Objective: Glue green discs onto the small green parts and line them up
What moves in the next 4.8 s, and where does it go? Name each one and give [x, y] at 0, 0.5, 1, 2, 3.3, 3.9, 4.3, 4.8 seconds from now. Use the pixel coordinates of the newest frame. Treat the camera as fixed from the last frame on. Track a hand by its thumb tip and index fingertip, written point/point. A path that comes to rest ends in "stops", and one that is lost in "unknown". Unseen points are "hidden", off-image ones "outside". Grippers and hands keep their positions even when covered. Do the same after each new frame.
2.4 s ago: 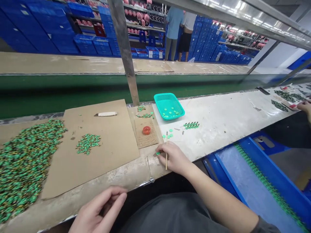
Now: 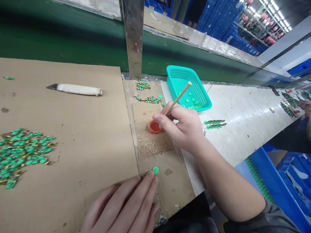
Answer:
wooden glue applicator stick: [174, 103] [174, 102] [190, 106] [199, 178] [196, 175] [197, 172] [192, 162] [191, 104]
right hand: [150, 116]/[166, 129] [150, 114]/[166, 130] [158, 117]/[169, 132] [157, 179]/[163, 185] [159, 177]/[162, 185] [160, 176]/[159, 182] [167, 170]/[162, 174] [166, 113]/[169, 123]

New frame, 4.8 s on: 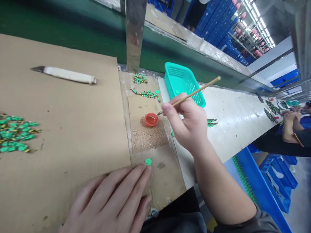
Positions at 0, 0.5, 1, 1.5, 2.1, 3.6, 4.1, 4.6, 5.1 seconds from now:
wooden glue applicator stick: [189, 96] [178, 100] [180, 100] [199, 158] [191, 159] [179, 193] [192, 206] [202, 210] [216, 215]
small green disc: [148, 162] [149, 161] [149, 161] [151, 161] [152, 161] [157, 169] [156, 175] stops
right hand: [164, 104]/[165, 115] [155, 108]/[158, 119] [156, 107]/[163, 121] [164, 159]/[164, 166] [155, 162]/[160, 173] [159, 184]/[157, 188] [170, 201]/[170, 202] unknown

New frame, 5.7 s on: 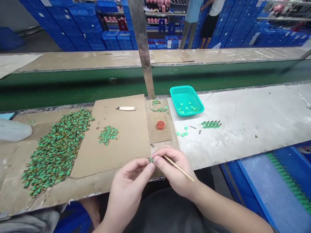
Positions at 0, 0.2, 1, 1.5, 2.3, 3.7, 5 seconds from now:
wooden glue applicator stick: [173, 164] [176, 163] [185, 158] [188, 148] [189, 153] [179, 155] [178, 142]
small green and gold part: [151, 160] [154, 160] [160, 159] [166, 157] [167, 157] hidden [168, 158]
left hand: [157, 163]/[154, 168] [160, 163]/[156, 167] [158, 160]/[160, 161] [164, 157]/[167, 157] [166, 158]/[168, 158] [168, 158]/[168, 160] [166, 158]/[165, 158]
right hand: [152, 160]/[150, 162] [154, 163]/[153, 163] [185, 156]/[174, 145] [185, 151]/[183, 146] [183, 156]/[182, 159] [170, 157]/[170, 158] [167, 154]/[170, 160]

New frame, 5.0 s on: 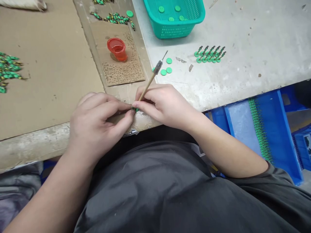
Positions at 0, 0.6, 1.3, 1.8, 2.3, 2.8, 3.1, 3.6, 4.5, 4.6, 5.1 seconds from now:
wooden glue applicator stick: [150, 82] [137, 83] [182, 95] [179, 107] [179, 110] [204, 114] [219, 114] [226, 115] [229, 110] [228, 112] [205, 93]
small green disc: [137, 109] [136, 110] [135, 110] [128, 122] [133, 115] [163, 80] [196, 52] [218, 62] [218, 66] stops
small green and gold part: [135, 109] [133, 108] [131, 107] [116, 112] [120, 108] [162, 74] [196, 49] [206, 54] [222, 62] stops
small green disc: [169, 61] [169, 61] [169, 61] [169, 61] [169, 61] [169, 61] hidden hidden hidden hidden [134, 97]
left hand: [132, 110]/[131, 110] [132, 109]/[130, 113] [126, 105]/[130, 106] [104, 98]/[114, 106] [110, 92]/[113, 112] [163, 66]/[158, 76] [198, 47]/[192, 56] [224, 52]/[221, 56] [171, 63]/[163, 58] [171, 61]/[163, 58] [123, 95]/[126, 102]
right hand: [131, 102]/[138, 112] [126, 104]/[135, 113] [155, 103]/[153, 110] [156, 109]/[154, 113] [157, 112]/[155, 116] [181, 112]/[179, 115] [201, 111]/[200, 114] [213, 111]/[211, 113] [223, 105]/[220, 121] [221, 106]/[221, 124] [205, 107]/[194, 89]

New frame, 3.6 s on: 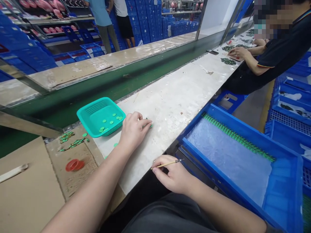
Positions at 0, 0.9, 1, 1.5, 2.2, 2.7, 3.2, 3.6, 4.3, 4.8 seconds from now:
wooden glue applicator stick: [167, 164] [158, 167] [156, 169] [135, 167] [81, 174] [49, 164] [50, 167] [42, 171] [76, 204] [76, 202]
small green and gold part: [138, 132] [153, 126] stops
small green disc: hidden hidden hidden [95, 197] [86, 204] [87, 205] [88, 204] [87, 204] [93, 200] [92, 201]
left hand: [149, 122]/[151, 123] [121, 146]/[116, 145] [121, 145]/[116, 146] [82, 205]/[90, 204] [80, 226]/[87, 209] [79, 228]/[89, 213] [80, 227]/[89, 211] [80, 227]/[88, 210] [90, 222]/[93, 207] [88, 223]/[95, 208]
right hand: [154, 169]/[152, 173] [149, 169]/[158, 178] [146, 171]/[159, 180] [137, 179]/[130, 167] [63, 178]/[81, 182] [32, 177]/[60, 174] [35, 177]/[61, 175] [28, 185]/[51, 185] [61, 217]/[72, 217] [63, 215]/[72, 217]

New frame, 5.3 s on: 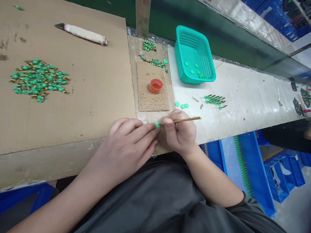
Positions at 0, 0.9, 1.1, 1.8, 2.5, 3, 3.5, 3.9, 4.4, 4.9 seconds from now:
wooden glue applicator stick: [179, 121] [172, 60] [172, 61] [201, 95] [184, 120] [183, 120] [194, 119] [199, 136] [172, 138] [179, 142]
small green disc: [157, 125] [157, 125] [157, 125] [158, 125] [159, 125] [158, 125] [158, 125] [158, 124] [156, 133] [160, 137]
left hand: [155, 140]/[160, 133] [154, 140]/[160, 132] [153, 140]/[161, 132] [155, 140]/[160, 131] [156, 140]/[161, 133] [156, 140]/[161, 133] [155, 140]/[161, 132] [156, 140]/[162, 130] [145, 147]/[157, 147] outside
right hand: [163, 121]/[165, 128] [158, 61]/[164, 78] [158, 63]/[163, 78] [182, 93]/[179, 104] [169, 122]/[169, 128] [168, 121]/[167, 127] [180, 119]/[176, 125] [188, 131]/[180, 137] [161, 134]/[158, 135] [162, 137]/[162, 139]

